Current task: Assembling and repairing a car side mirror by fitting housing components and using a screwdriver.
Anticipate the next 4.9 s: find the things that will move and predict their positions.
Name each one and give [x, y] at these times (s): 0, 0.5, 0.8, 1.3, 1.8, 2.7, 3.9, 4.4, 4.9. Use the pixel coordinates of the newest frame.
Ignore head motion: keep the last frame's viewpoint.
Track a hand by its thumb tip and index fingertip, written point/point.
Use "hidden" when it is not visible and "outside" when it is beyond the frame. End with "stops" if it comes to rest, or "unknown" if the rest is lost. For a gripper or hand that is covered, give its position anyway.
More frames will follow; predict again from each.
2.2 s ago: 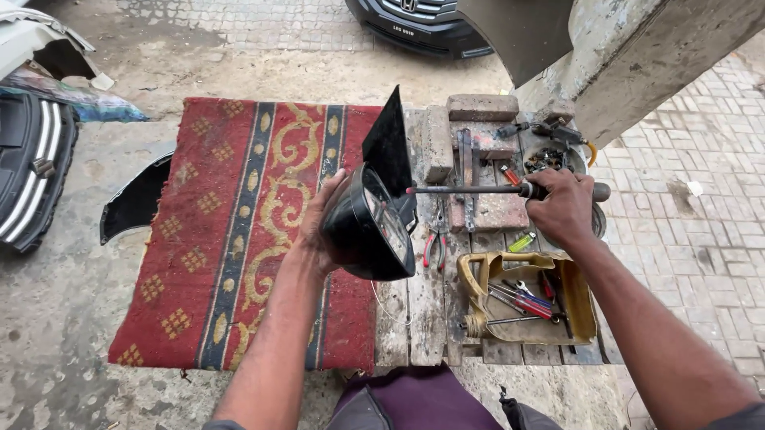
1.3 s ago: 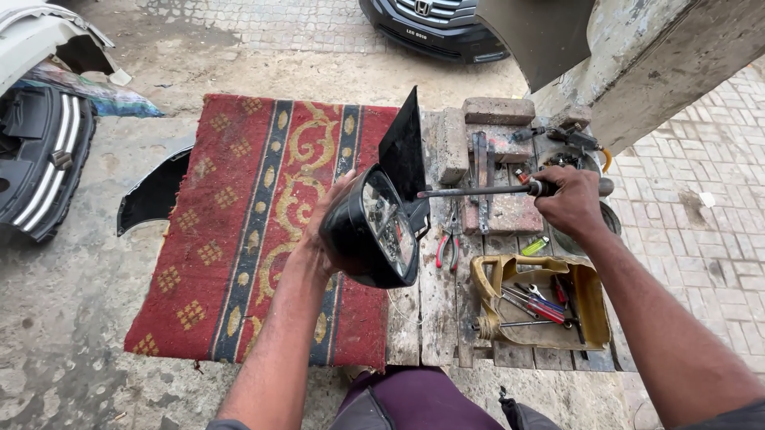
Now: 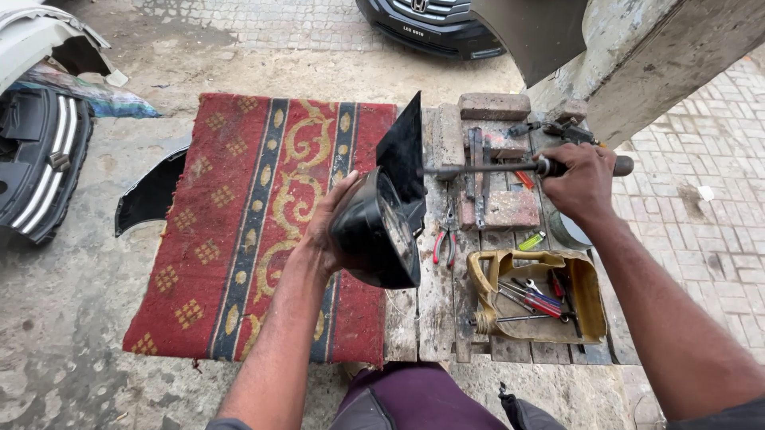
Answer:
long metal rod tool with dark handle: [527, 166] [517, 181] [516, 182] [510, 182] [501, 191] [520, 180] stops
left hand: [357, 182]/[376, 186] [359, 179]/[372, 191] [357, 179]/[370, 193] [354, 177]/[366, 193] [354, 177]/[368, 194] [352, 175]/[368, 189] [341, 187]/[379, 190] [346, 185]/[379, 190] [352, 184]/[375, 192]
right hand: [546, 178]/[539, 155] [537, 192]/[528, 167] [534, 193]/[526, 169] [524, 190]/[519, 169] [520, 201]/[512, 179] [539, 194]/[532, 172] [519, 195]/[523, 173] [522, 192]/[522, 170] [528, 190]/[527, 171]

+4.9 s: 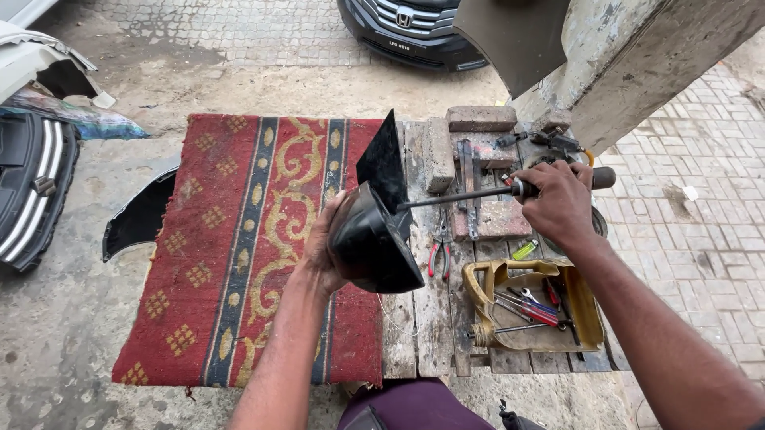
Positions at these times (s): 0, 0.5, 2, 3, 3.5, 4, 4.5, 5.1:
long metal rod tool with dark handle: [507, 191] [498, 189] [489, 194] [492, 197] [485, 194] [488, 195] [497, 198] [491, 203]
right hand: [520, 197]/[517, 179] [513, 196]/[508, 177] [512, 200]/[498, 177] [512, 207]/[504, 183] [507, 203]/[493, 178] [507, 201]/[500, 180] [510, 200]/[502, 184] [500, 226]/[496, 190]

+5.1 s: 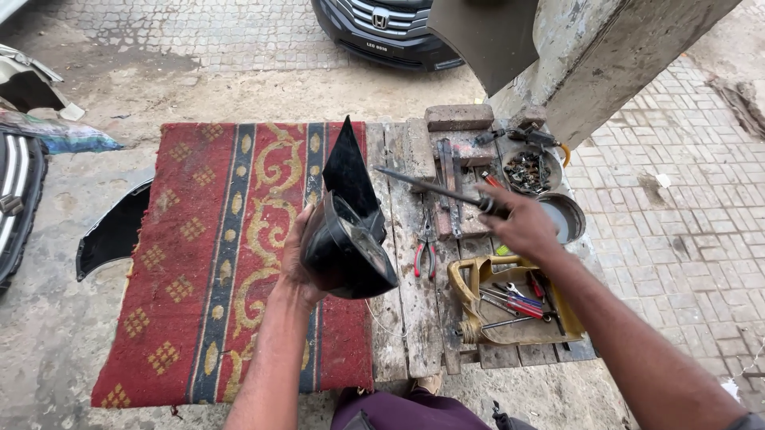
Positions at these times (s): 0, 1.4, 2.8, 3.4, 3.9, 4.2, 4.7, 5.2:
long metal rod tool with dark handle: [471, 201] [480, 190] [477, 194] [457, 209] [471, 204] [466, 214] [477, 207] [473, 206]
left hand: [311, 204]/[343, 209] [335, 223]/[354, 214] [320, 205]/[342, 213] [316, 204]/[351, 205] [318, 199]/[356, 204] [314, 198]/[355, 206] [307, 204]/[348, 211] [316, 204]/[347, 212]
right hand: [481, 223]/[475, 188] [491, 204]/[486, 182] [486, 208]/[483, 187] [467, 231]/[469, 207] [476, 226]/[482, 200] [475, 233]/[474, 210] [483, 229]/[486, 204] [477, 225]/[483, 203]

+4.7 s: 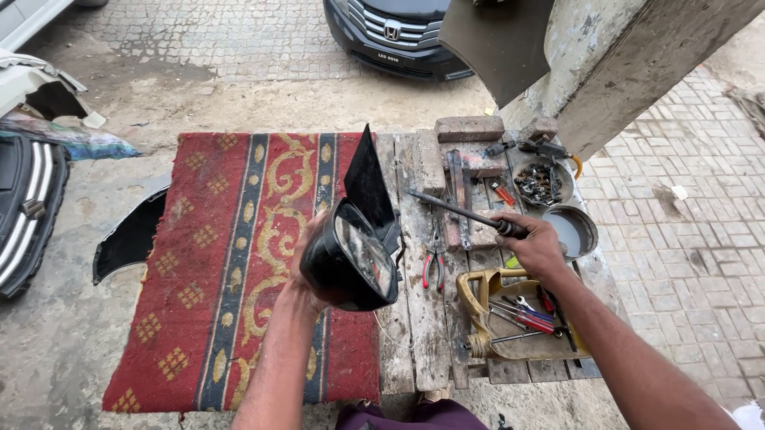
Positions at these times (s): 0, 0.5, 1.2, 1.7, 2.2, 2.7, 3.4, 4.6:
long metal rod tool with dark handle: [485, 220] [482, 219] [480, 215] [474, 222] [477, 217] [472, 211] [424, 257] [461, 211]
left hand: [316, 216]/[356, 223] [325, 216]/[355, 224] [326, 220]/[352, 227] [326, 218]/[349, 225] [329, 217]/[351, 225] [320, 217]/[349, 222] [309, 212]/[346, 210] [308, 211]/[345, 219]
right hand: [491, 243]/[495, 218] [485, 239]/[492, 217] [489, 233]/[487, 211] [485, 238]/[477, 218] [488, 233]/[480, 213] [476, 232]/[474, 216] [432, 264]/[429, 267] [473, 226]/[470, 209]

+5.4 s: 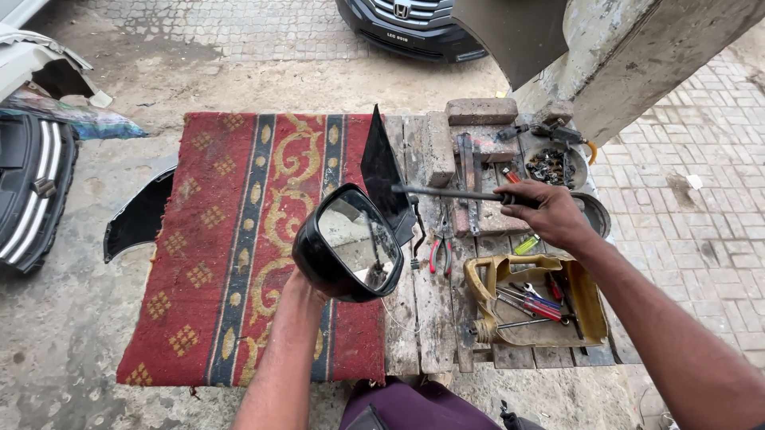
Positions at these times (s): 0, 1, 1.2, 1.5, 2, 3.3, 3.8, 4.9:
black car side mirror: [357, 227] [371, 231] [372, 227] [377, 225] [371, 224] [370, 226] [371, 230] [373, 233]
long metal rod tool with dark handle: [490, 196] [492, 196] [499, 201] [489, 209] [487, 214] [485, 217] [496, 210] [478, 212]
left hand: [322, 213]/[347, 219] [340, 203]/[368, 211] [341, 201]/[365, 210] [346, 203]/[364, 211] [340, 200]/[359, 210] stops
right hand: [503, 215]/[498, 193] [498, 210]/[498, 189] [504, 213]/[501, 193] [493, 221]/[488, 204] [492, 227]/[488, 210] [488, 232]/[485, 213] [501, 223]/[495, 207] [483, 226]/[480, 209]

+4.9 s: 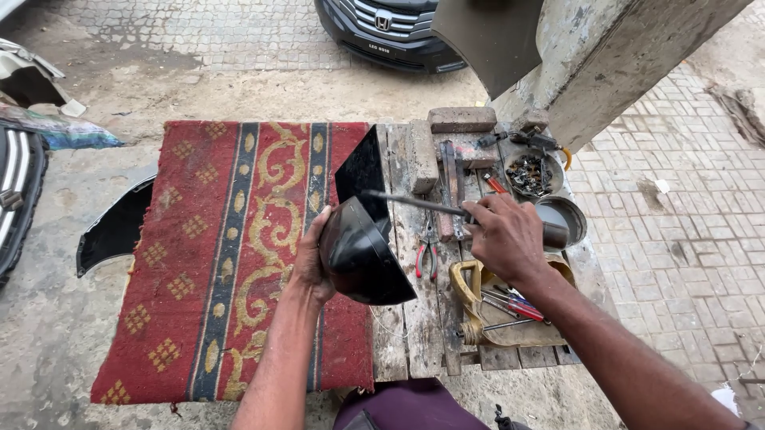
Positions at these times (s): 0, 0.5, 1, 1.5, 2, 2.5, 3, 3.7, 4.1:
black car side mirror: [363, 235] [365, 233] [359, 236] [358, 241] [357, 239] [353, 241] [373, 238] [386, 232] [400, 229]
long metal rod tool with dark handle: [465, 214] [460, 219] [483, 198] [485, 197] [485, 200] [482, 198] [471, 207] [467, 213] [477, 212]
left hand: [331, 208]/[347, 218] [332, 205]/[347, 218] [328, 209]/[345, 221] [327, 213]/[345, 222] [326, 212]/[347, 220] [326, 212]/[348, 220] [342, 208]/[356, 216] [344, 208]/[371, 218] [356, 203]/[378, 211]
right hand: [471, 227]/[467, 211] [467, 233]/[461, 218] [492, 208]/[482, 192] [491, 210]/[488, 191] [492, 213]/[487, 196] [490, 212]/[486, 190] [476, 224]/[472, 204] [470, 230]/[471, 207] [480, 229]/[480, 211]

